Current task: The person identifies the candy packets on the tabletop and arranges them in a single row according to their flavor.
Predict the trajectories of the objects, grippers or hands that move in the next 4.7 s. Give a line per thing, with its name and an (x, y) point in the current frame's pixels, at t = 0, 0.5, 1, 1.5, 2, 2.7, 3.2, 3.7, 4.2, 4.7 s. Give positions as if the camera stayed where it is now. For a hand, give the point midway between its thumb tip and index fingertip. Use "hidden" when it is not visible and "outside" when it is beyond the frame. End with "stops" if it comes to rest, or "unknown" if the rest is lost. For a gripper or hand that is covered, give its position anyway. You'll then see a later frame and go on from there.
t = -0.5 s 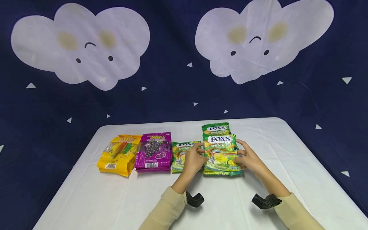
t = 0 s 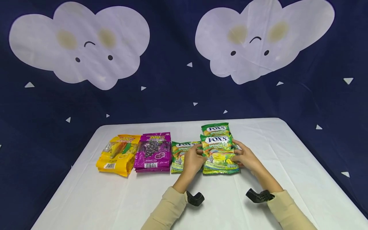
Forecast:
green Fox's candy packet: (217, 131) (217, 131) (217, 131) (217, 131) (217, 131) (217, 131) (217, 131) (220, 132) (219, 128) (219, 122)
left hand: (205, 151) (204, 153) (204, 153) (204, 153) (204, 153) (202, 139) (204, 135) (206, 137) (204, 129) (205, 123)
right hand: (233, 149) (232, 150) (232, 151) (232, 154) (233, 154) (237, 143) (235, 136) (232, 136) (230, 129) (231, 120)

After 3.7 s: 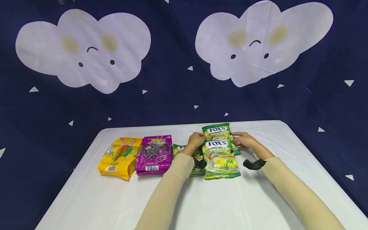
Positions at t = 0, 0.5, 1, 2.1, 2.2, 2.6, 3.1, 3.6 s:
green Fox's candy packet: (219, 135) (218, 131) (218, 125) (223, 129) (224, 131) (228, 134) (235, 140) (245, 150)
left hand: (207, 140) (205, 132) (206, 125) (210, 128) (212, 130) (216, 133) (222, 139) (230, 148)
right hand: (232, 138) (231, 131) (232, 123) (236, 127) (237, 128) (242, 132) (249, 137) (259, 146)

